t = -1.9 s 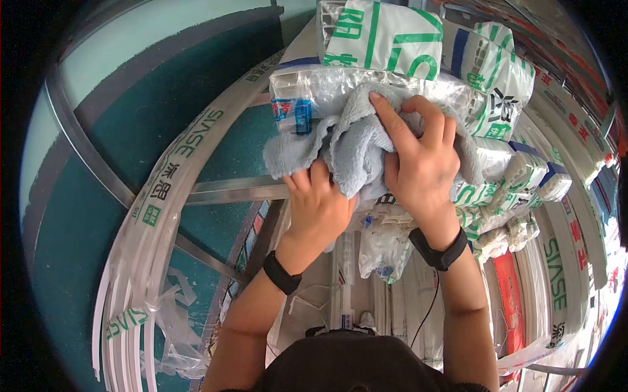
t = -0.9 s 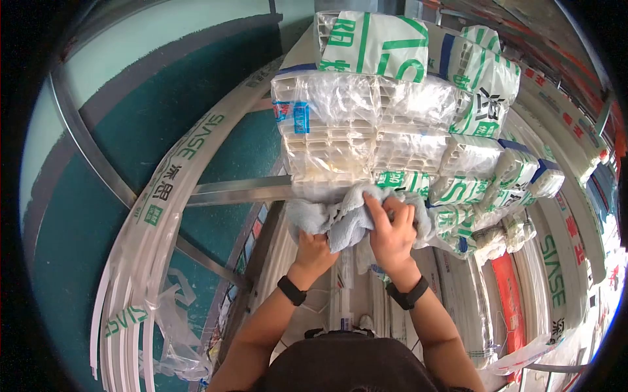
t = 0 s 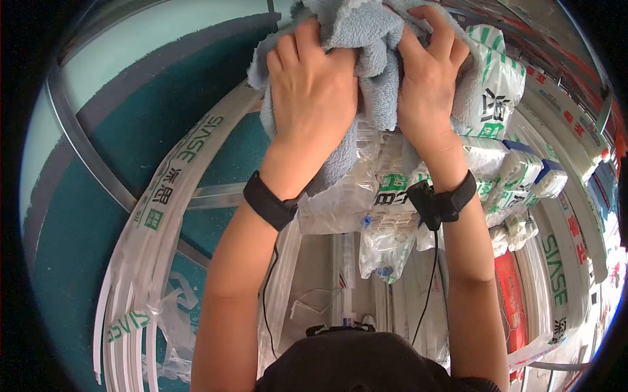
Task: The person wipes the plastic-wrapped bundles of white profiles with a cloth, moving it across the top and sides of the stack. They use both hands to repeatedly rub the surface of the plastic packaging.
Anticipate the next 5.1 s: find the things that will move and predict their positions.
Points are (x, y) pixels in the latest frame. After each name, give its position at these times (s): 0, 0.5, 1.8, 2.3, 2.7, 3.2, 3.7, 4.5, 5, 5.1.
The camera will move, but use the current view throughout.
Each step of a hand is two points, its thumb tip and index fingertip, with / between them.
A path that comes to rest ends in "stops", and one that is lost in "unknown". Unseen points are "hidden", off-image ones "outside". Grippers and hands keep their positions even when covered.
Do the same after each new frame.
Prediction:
light blue-gray cloth: (371, 61) (364, 90) (364, 225) (372, 97) (375, 98) (366, 132) (370, 172) (367, 221) (395, 60) (375, 53)
left hand: (343, 66)/(343, 50) (345, 118)/(347, 96) (341, 250)/(341, 239) (312, 119)/(327, 65) (349, 89)/(343, 61) (342, 147)/(352, 138) (348, 184)/(362, 172) (336, 233)/(351, 217) (331, 74)/(350, 27) (339, 71)/(347, 32)
right hand: (398, 50)/(384, 12) (404, 90)/(379, 56) (390, 232)/(379, 210) (436, 111)/(431, 68) (408, 70)/(396, 40) (405, 137)/(387, 106) (389, 197)/(387, 170) (388, 228)/(387, 207) (455, 62)/(452, 16) (419, 42)/(404, 1)

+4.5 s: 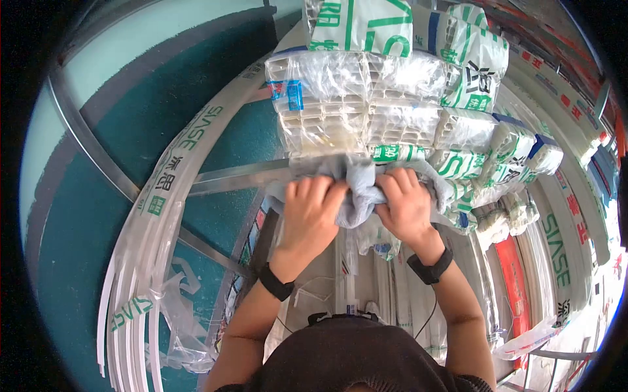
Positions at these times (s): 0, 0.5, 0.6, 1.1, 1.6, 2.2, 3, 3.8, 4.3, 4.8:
light blue-gray cloth: (360, 191) (371, 33) (356, 31) (353, 64) (352, 128) (364, 167) (367, 78) (362, 185) (443, 82) (429, 67)
left hand: (331, 204)/(345, 186) (316, 50)/(330, 8) (326, 50)/(331, 15) (333, 91)/(339, 69) (333, 161)/(335, 151) (329, 178)/(341, 162) (346, 99)/(346, 79) (335, 204)/(338, 198) (355, 85)/(395, 54) (379, 81)/(394, 49)
right hand: (382, 199)/(379, 177) (426, 31)/outside (395, 19)/outside (382, 65)/(356, 30) (380, 146)/(358, 116) (398, 181)/(385, 153) (391, 82)/(392, 38) (392, 200)/(384, 184) (476, 121)/(483, 85) (455, 77)/(473, 47)

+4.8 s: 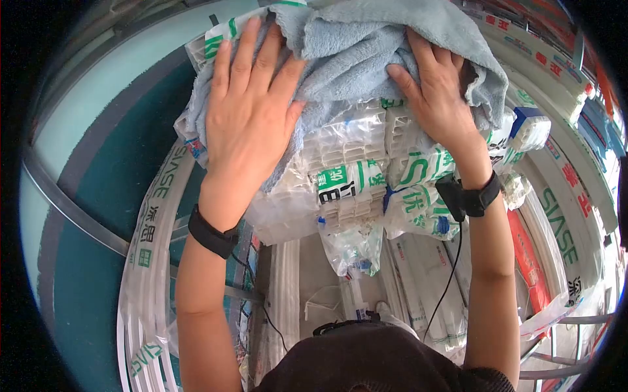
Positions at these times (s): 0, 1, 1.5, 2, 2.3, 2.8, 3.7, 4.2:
light blue-gray cloth: (351, 67) (351, 162) (338, 111) (338, 138) (346, 152) (220, 97) (289, 178) (309, 210)
left hand: (296, 103)/(300, 60) (289, 201)/(294, 170) (306, 147)/(276, 104) (302, 172)/(296, 132) (301, 210)/(302, 178) (159, 147)/(146, 105) (268, 215)/(268, 204) (285, 233)/(286, 224)
right hand: (390, 69)/(406, 24) (407, 179)/(405, 150) (376, 100)/(396, 51) (385, 132)/(407, 94) (398, 133)/(406, 101) (312, 79)/outside (303, 180)/(285, 162) (328, 219)/(323, 203)

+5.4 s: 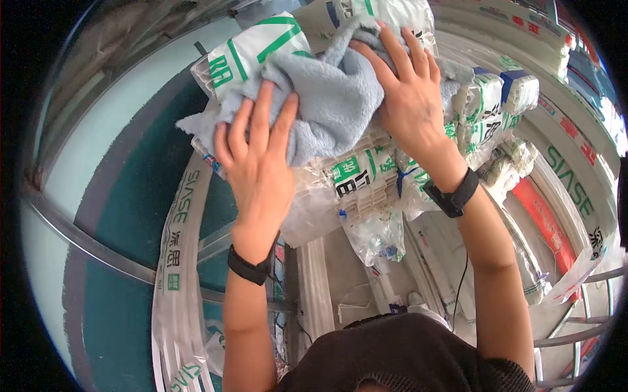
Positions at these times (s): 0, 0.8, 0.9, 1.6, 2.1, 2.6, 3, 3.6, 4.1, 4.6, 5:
light blue-gray cloth: (329, 103) (340, 191) (339, 204) (257, 96) (282, 140) (318, 193) (334, 210) (261, 83) (271, 93) (304, 148) (320, 173)
left hand: (271, 145)/(293, 101) (320, 217)/(324, 202) (324, 232)/(319, 220) (235, 130)/(225, 110) (273, 179)/(269, 157) (310, 208)/(295, 198) (338, 227)/(317, 211) (226, 132)/(216, 98) (257, 134)/(247, 104) (297, 192)/(288, 167) (307, 209)/(301, 196)
right hand: (381, 84)/(356, 47) (369, 197)/(350, 179) (367, 211)/(348, 195) (266, 76)/(244, 47) (311, 136)/(283, 117) (336, 191)/(328, 169) (347, 209)/(338, 191) (301, 66)/(268, 25) (283, 81)/(267, 46) (326, 140)/(307, 119) (341, 195)/(333, 157)

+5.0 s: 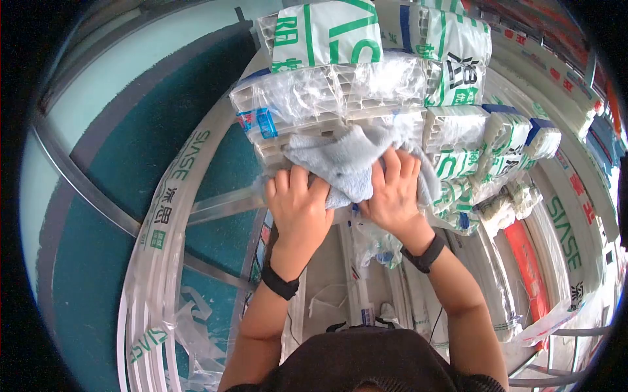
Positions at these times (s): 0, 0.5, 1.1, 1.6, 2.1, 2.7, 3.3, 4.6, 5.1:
light blue-gray cloth: (348, 164) (354, 188) (387, 84) (390, 99) (391, 128) (385, 169) (376, 198) (321, 133) (331, 169)
left hand: (325, 195)/(325, 181) (337, 216)/(332, 196) (341, 66)/(348, 18) (355, 99)/(371, 62) (339, 137)/(368, 114) (338, 185)/(356, 171) (341, 217)/(351, 209) (304, 164)/(305, 136) (316, 202)/(319, 186)
right hand: (361, 190)/(367, 151) (386, 206)/(373, 183) (442, 59)/(438, 25) (445, 86)/(447, 53) (469, 110)/(455, 94) (451, 169)/(453, 147) (440, 195)/(434, 172) (354, 130)/(336, 104) (357, 169)/(344, 148)

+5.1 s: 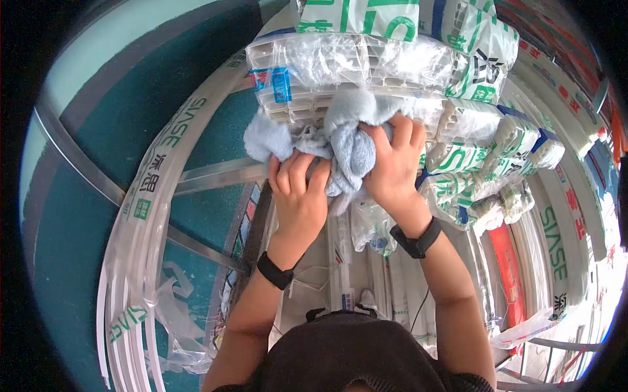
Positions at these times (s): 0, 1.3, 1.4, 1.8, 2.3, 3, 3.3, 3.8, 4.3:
light blue-gray cloth: (341, 145) (345, 62) (345, 64) (337, 107) (343, 176) (446, 132) (435, 150) (426, 171) (450, 32)
left hand: (320, 179)/(325, 162) (311, 92)/(320, 52) (312, 95)/(317, 58) (329, 148)/(317, 120) (332, 194)/(327, 180) (409, 143)/(435, 108) (410, 161)/(418, 135) (398, 194)/(405, 174) (400, 13)/outside
right hand: (369, 148)/(359, 124) (390, 43)/outside (378, 45)/(361, 5) (366, 122)/(353, 86) (364, 183)/(356, 163) (451, 158)/(473, 118) (430, 173)/(443, 140) (434, 176)/(440, 150) (498, 70)/(517, 39)

